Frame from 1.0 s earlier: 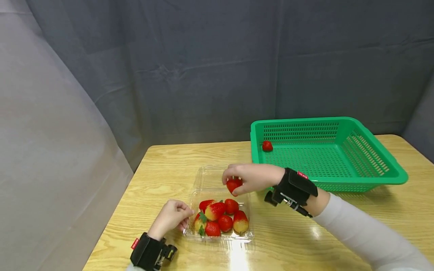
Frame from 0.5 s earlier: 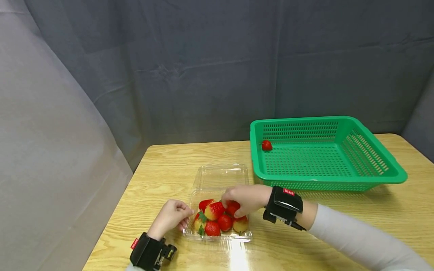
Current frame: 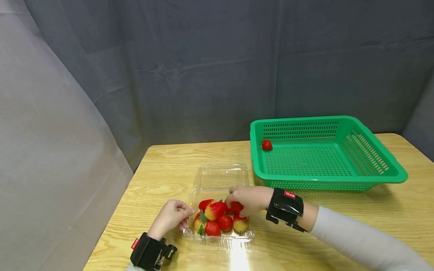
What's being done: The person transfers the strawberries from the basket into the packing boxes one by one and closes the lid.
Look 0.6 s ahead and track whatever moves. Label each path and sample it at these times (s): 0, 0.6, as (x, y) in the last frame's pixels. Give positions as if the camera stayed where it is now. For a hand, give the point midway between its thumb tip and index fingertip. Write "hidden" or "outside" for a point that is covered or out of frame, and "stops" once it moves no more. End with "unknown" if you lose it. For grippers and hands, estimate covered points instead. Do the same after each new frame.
right hand: (242, 210) (252, 139)

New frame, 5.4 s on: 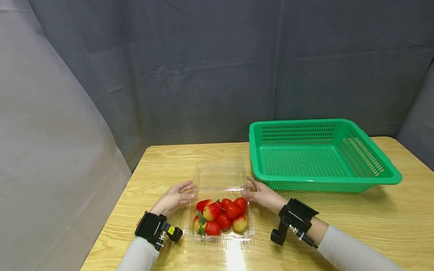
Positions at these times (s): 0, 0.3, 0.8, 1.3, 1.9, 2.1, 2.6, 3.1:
clear plastic clamshell box: (219, 204) (219, 201) (219, 209) (218, 217) stops
left hand: (200, 187) (200, 187) (200, 190) (198, 194) (196, 213) stops
right hand: (250, 183) (248, 182) (254, 185) (251, 198) (254, 202) (256, 219) (254, 237) (256, 233)

